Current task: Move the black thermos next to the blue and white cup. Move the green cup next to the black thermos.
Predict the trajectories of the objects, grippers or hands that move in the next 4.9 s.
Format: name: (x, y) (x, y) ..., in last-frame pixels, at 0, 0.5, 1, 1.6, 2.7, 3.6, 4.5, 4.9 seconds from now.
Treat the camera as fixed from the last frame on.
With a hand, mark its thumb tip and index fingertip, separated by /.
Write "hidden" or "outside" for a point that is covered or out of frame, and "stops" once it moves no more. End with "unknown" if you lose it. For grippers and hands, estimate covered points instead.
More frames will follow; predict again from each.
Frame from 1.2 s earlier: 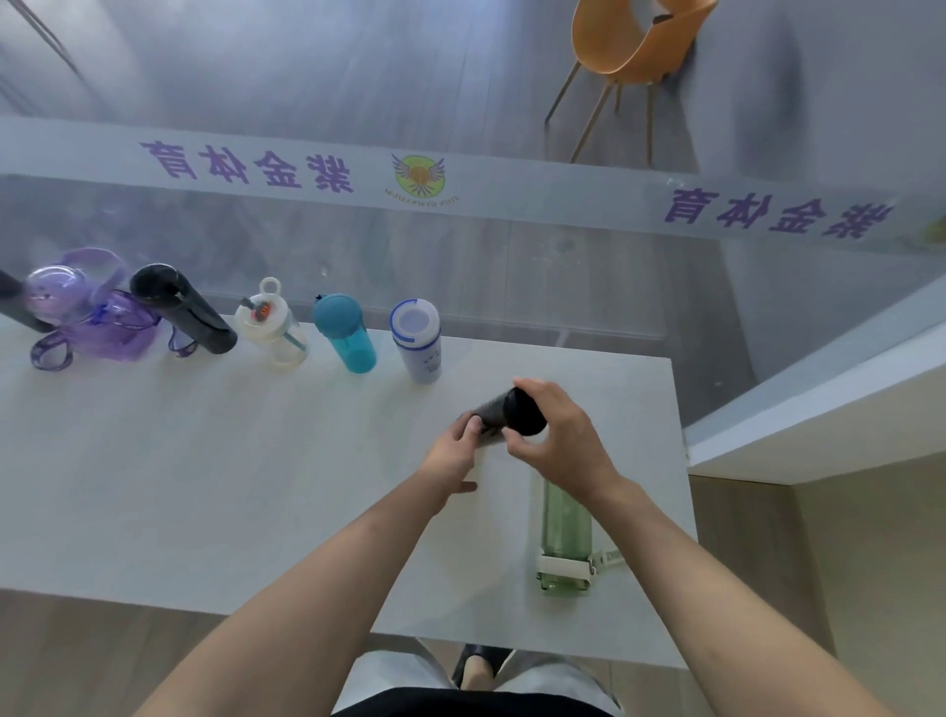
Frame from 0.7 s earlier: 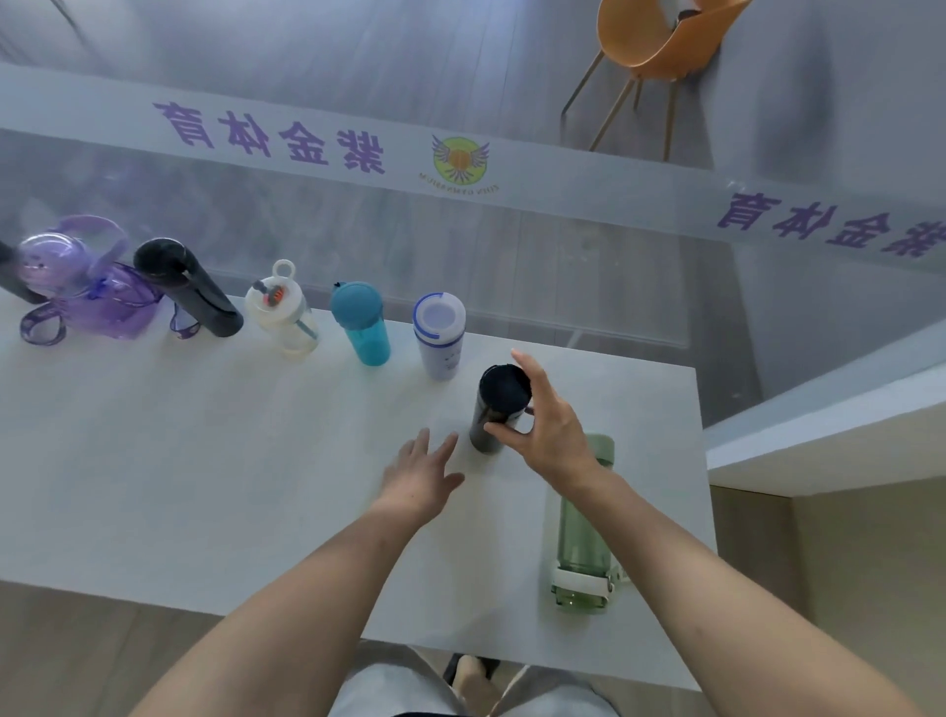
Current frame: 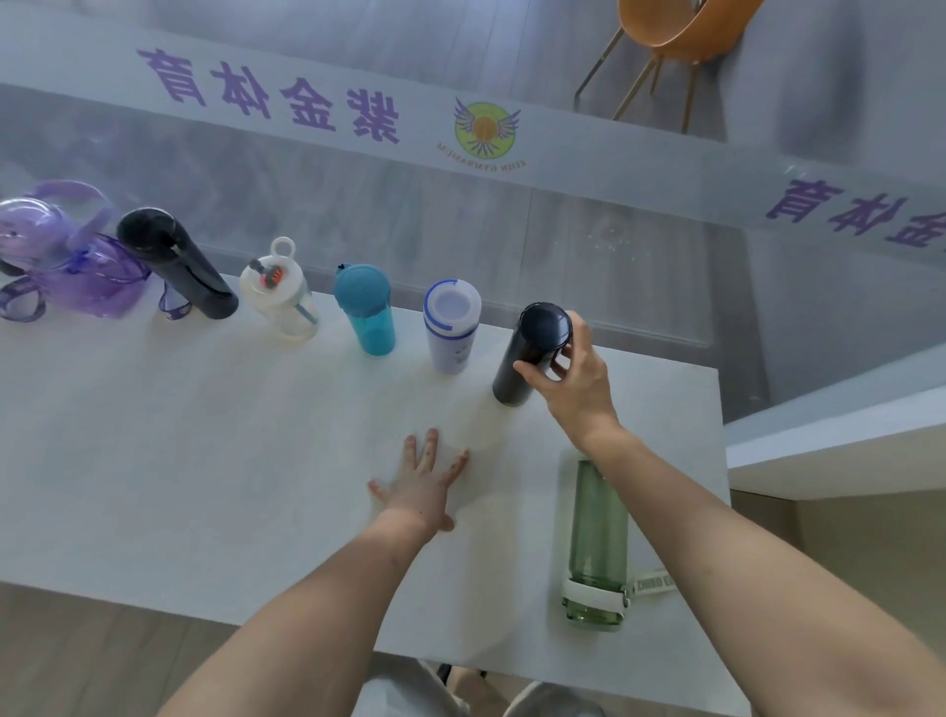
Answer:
black thermos: (531, 352) (548, 341) (545, 334) stops
translucent green cup with strap: (597, 534) (597, 534) (597, 534) (597, 534) (597, 534) (605, 449) (672, 434) (666, 441)
left hand: (450, 524)/(465, 448) (447, 523)/(464, 447) (447, 522)/(464, 448) (447, 524)/(464, 448) (498, 535)/(509, 464) (479, 527)/(497, 466) (495, 505)/(519, 460) (496, 513)/(517, 463)
right hand: (518, 367)/(555, 316) (534, 350)/(577, 307) (532, 344)/(572, 300) (531, 342)/(575, 300) (636, 552)/(577, 525) (625, 496)/(649, 447) (654, 467)/(692, 434) (639, 474)/(684, 445)

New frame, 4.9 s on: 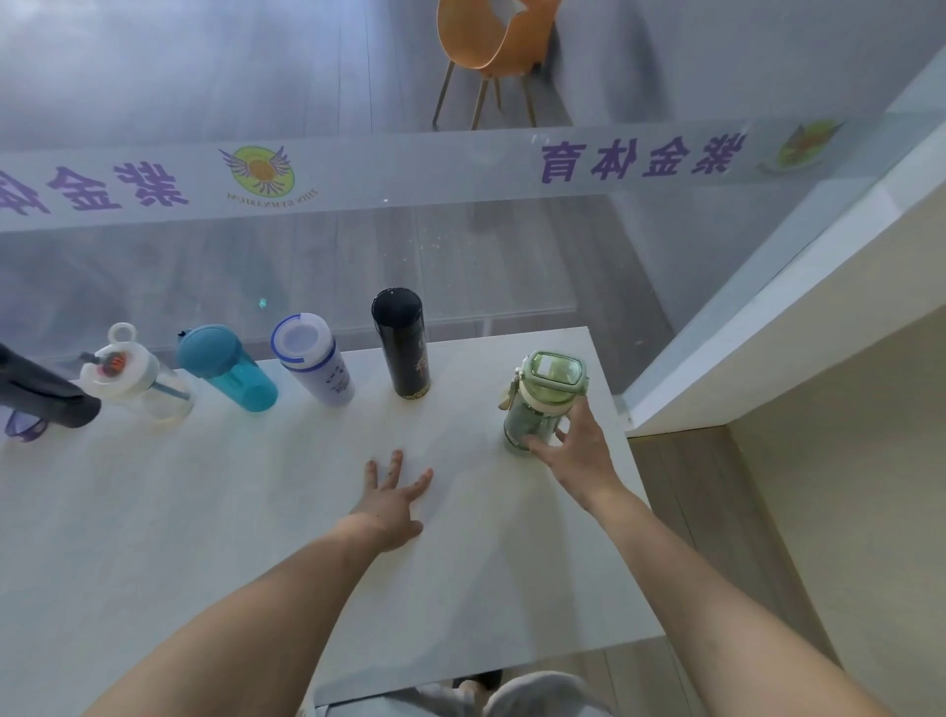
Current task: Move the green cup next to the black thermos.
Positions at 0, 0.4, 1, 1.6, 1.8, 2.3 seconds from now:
translucent green cup with strap: (541, 402) (541, 403) (518, 354) (512, 325) stops
right hand: (519, 439)/(551, 400) (511, 449)/(549, 419) (493, 399)/(529, 378) (486, 369)/(523, 350) stops

